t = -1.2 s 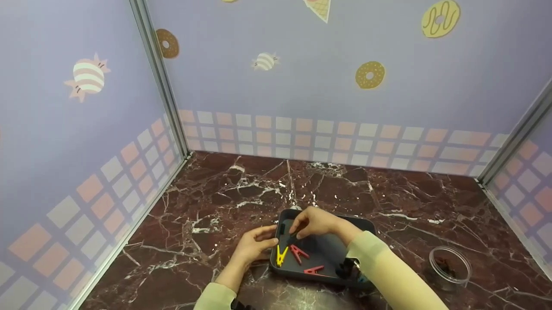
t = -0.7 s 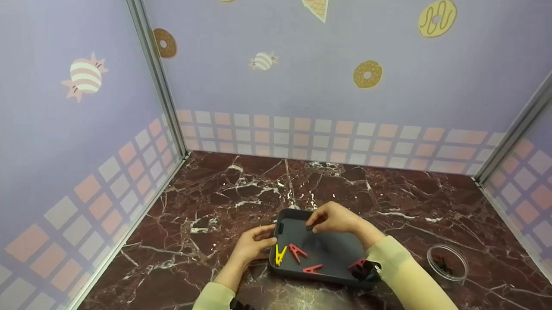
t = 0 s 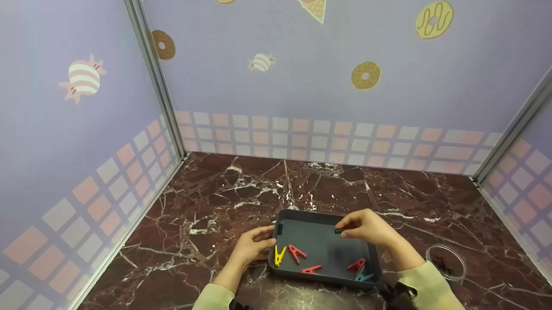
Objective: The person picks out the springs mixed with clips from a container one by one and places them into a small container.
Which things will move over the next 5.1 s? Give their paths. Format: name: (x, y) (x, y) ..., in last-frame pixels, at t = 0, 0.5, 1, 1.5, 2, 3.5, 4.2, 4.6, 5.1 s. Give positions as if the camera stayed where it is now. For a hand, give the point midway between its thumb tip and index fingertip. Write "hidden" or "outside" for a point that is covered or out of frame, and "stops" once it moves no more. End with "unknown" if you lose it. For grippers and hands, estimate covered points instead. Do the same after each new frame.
small black spring: (338, 231) (388, 232) (440, 235) (448, 248) hidden hidden hidden hidden hidden
right hand: (336, 229) (385, 228) (435, 233) (443, 246) (437, 239) (345, 217) (306, 218) (290, 221) (280, 223)

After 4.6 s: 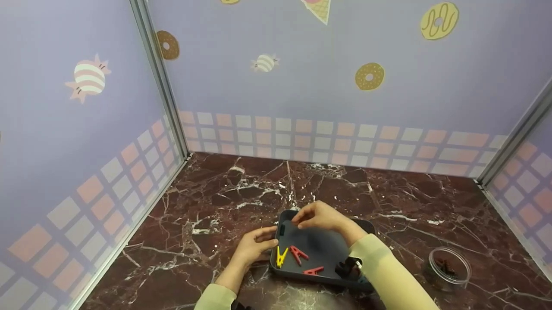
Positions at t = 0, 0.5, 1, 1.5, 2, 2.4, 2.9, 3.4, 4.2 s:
small black spring: (282, 230) (282, 230) (284, 234) (284, 238) (288, 234) (295, 231) (312, 225) (337, 231) (398, 239)
right hand: (292, 222) (283, 224) (283, 231) (283, 235) (288, 231) (293, 229) (310, 223) (335, 228) (395, 235)

